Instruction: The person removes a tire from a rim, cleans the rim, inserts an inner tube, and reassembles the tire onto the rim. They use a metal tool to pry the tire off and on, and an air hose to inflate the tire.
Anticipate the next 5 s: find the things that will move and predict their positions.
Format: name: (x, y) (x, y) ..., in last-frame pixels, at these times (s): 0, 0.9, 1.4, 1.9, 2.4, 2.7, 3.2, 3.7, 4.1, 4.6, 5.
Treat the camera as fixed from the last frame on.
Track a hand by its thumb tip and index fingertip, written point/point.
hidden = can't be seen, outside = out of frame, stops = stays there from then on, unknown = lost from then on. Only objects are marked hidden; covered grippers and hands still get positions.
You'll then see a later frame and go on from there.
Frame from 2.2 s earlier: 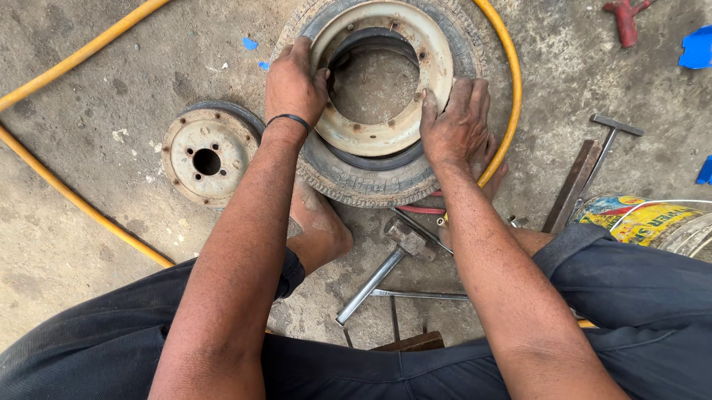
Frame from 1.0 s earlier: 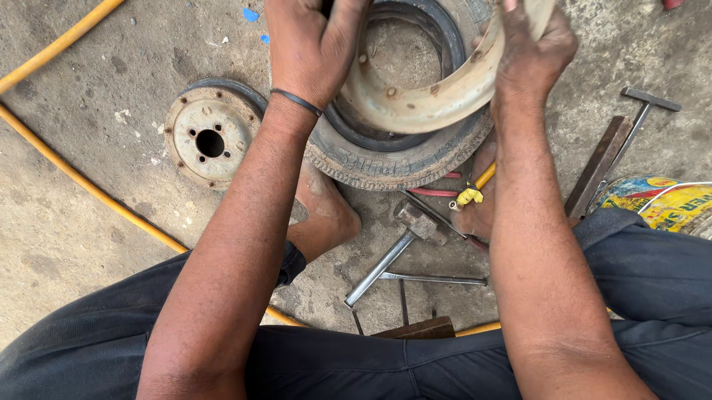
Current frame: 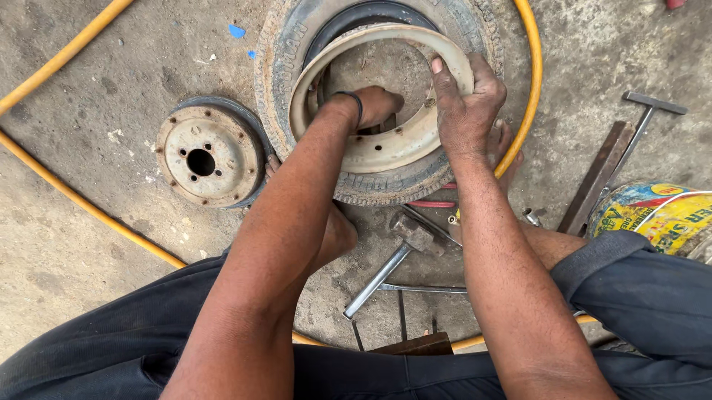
cream ring-shaped rim half: (380, 98) (388, 91) (388, 91) (377, 83) (382, 87) (379, 86) (376, 83) (374, 71) (387, 64) (389, 68) (389, 74)
left hand: (407, 100)/(399, 115) (428, 109)/(412, 120) (425, 109)/(409, 127) (418, 99)/(415, 113) (418, 112)/(414, 124) (419, 112)/(414, 124) (437, 126)/(412, 122) (410, 146)/(370, 140) (420, 137)/(385, 130) (420, 122)/(393, 115) (298, 54)/(263, 51)
right hand: (437, 66)/(443, 71) (443, 57)/(452, 66) (442, 56)/(455, 65) (426, 40)/(449, 25) (438, 58)/(462, 44) (433, 59)/(459, 47) (439, 65)/(448, 20) (452, 69)/(458, 68) (431, 194)/(441, 182) (423, 166)/(441, 162) (336, 187)/(349, 130)

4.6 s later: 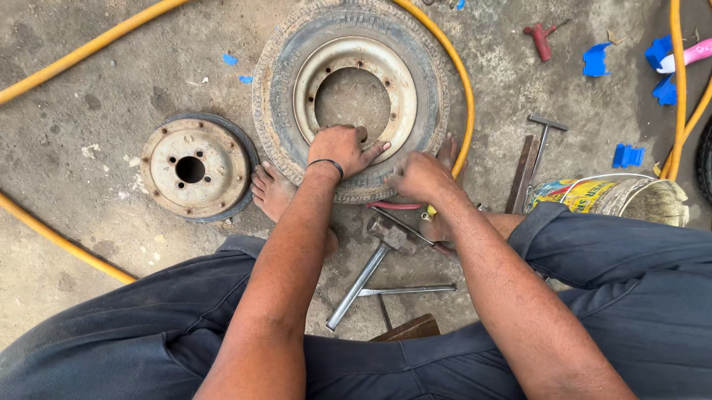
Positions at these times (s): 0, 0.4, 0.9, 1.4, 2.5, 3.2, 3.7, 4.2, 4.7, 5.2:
cream ring-shaped rim half: (355, 100) (356, 103) (394, 60) (449, 83) (432, 90) (426, 94) (431, 69) (420, 66) (417, 79) (415, 81)
worn dusty tire: (350, 100) (352, 101) (361, 76) (473, 62) (467, 70) (464, 63) (459, 58) (448, 58) (448, 68) (449, 76)
studded rim half with hub plate: (196, 168) (196, 168) (196, 168) (196, 168) (196, 168) (196, 168) (196, 168) (196, 168) (199, 165) (269, 112)
left hand: (384, 143)/(359, 141) (278, 85)/(243, 84) (234, 24)/(261, 40) (416, 87)/(370, 30) (418, 12)/outside (464, 18)/outside (419, 95)/(409, 30) (432, 130)/(446, 121) (223, 130)/(205, 130) (314, 107)/(298, 105)
right hand: (387, 183)/(401, 180) (311, 204)/(324, 148) (345, 161)/(369, 69) (580, 65)/(530, 38) (566, 53)/(520, 29) (557, 40)/(506, 11) (554, 41)/(511, 20) (528, 27)/outside (522, 33)/(480, 10) (515, 34)/(473, 22)

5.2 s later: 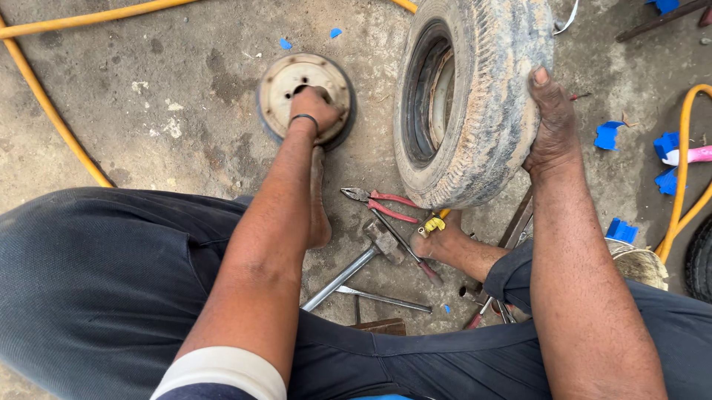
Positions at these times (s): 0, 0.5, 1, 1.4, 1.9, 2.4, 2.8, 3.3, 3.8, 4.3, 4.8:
cream ring-shaped rim half: (442, 102) (447, 110) (360, 128) (364, 96) (355, 103) stops
worn dusty tire: (473, 100) (404, 99) (367, 96) (360, 97) (353, 103) (354, 104) (355, 102) stops
studded rim half with hub plate: (305, 98) (349, 97) (349, 97) (349, 97) (349, 97) (349, 97) (349, 97) (349, 97) (349, 97) (351, 101) (352, 106)
left hand: (345, 108)/(331, 103) outside outside/(307, 7) (306, 73)/(276, 56) (296, 108)/(248, 88) (293, 117)/(240, 108) (294, 114)/(243, 108) (292, 113)/(253, 105) (292, 104)/(248, 92) (354, 140)/(353, 131) (366, 109)/(355, 110)
right hand: (538, 78)/(505, 66) (401, 84)/(425, 86) (484, 82)/(460, 86) (421, 111)/(438, 104) (408, 108)/(451, 92) (402, 99)/(432, 72) (402, 96)/(438, 75) (403, 97)/(435, 77) (402, 95)/(435, 77) (395, 132)/(448, 134) (437, 101)/(454, 103)

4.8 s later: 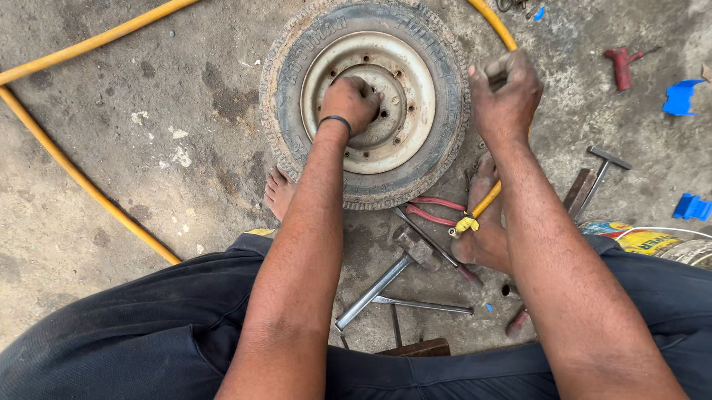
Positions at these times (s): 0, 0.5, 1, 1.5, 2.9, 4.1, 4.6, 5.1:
yellow air hose: (503, 36) (520, 71) (462, 29) (505, 37) (488, 38) (493, 62) stops
left hand: (383, 99)/(370, 100) (357, 133)/(354, 132) (345, 150)/(361, 138) (339, 151)/(355, 136) (333, 123)/(335, 116) (276, 69)/(259, 72) (300, 84)/(270, 91) (318, 91)/(280, 75)
right hand: (464, 80)/(485, 81) (463, 226)/(455, 210) (374, 118)/(383, 89) (364, 145)/(367, 130) (372, 158)/(377, 145) (435, 103)/(467, 79) (421, 40)/(475, 0) (410, 53)/(459, 22)

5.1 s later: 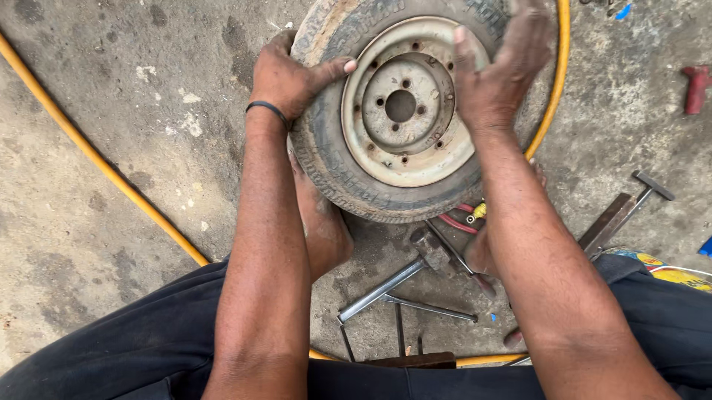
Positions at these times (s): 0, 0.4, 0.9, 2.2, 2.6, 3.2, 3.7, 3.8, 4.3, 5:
cream ring-shaped rim half: (417, 101) (410, 102) (407, 100) (402, 99) (398, 97) (399, 96) (396, 78) (395, 76) stops
worn dusty tire: (412, 102) (404, 104) (404, 102) (400, 101) (397, 99) (397, 98) (394, 83) (392, 83) (389, 72) (391, 75)
studded rim half with hub plate: (402, 104) (399, 104) (398, 104) (397, 103) (395, 103) (395, 101) (394, 82) (394, 77) stops
left hand: (351, 67)/(308, 39) (340, 78)/(289, 27) (338, 91)/(277, 49) (333, 87)/(280, 55) (331, 75)/(265, 53) (336, 96)/(298, 52) (327, 78)/(293, 32) (325, 73)/(289, 28) (325, 58)/(287, 7) (344, 77)/(307, 34)
right hand: (460, 34)/(523, 6) (482, 89)/(518, 66) (476, 72)/(521, 33) (469, 72)/(514, 36) (460, 65)/(527, 37) (455, 60)/(521, 33) (456, 31)/outside (455, 27)/outside (513, 57)/(548, 12) (534, 182)/(566, 175)

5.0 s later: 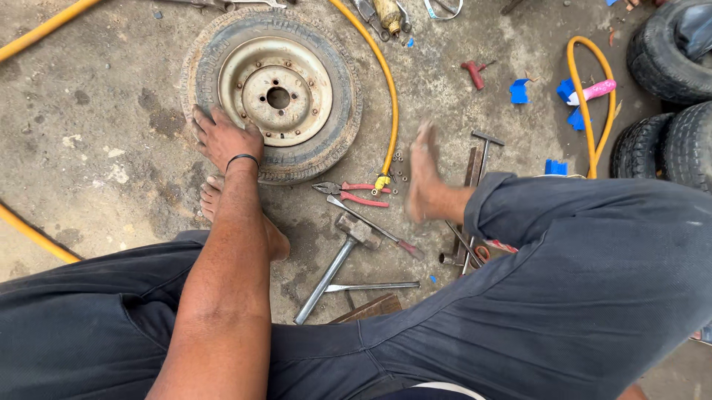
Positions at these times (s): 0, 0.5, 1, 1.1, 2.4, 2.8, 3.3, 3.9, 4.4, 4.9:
small metal nuts: (399, 159) (399, 159) (399, 159) (399, 159) (414, 163) (411, 167) (410, 159) (394, 204) (385, 195) (360, 184)
left hand: (249, 124)/(211, 99) (370, 202)/(377, 186) (336, 210)/(338, 200) (339, 212)/(340, 201) (368, 190)/(371, 181) (385, 158)/(387, 150) (384, 172)/(383, 169) (366, 182)/(362, 197) (357, 200)/(352, 212) (343, 202)/(343, 220)
right hand: (414, 160)/(434, 150) (417, 219)/(427, 206) (395, 208)/(393, 190) (394, 209)/(386, 193) (407, 182)/(407, 177) (395, 188)/(396, 176) (398, 179)/(400, 170) (386, 222)/(390, 208) (373, 208)/(378, 200) (355, 198)/(356, 192)

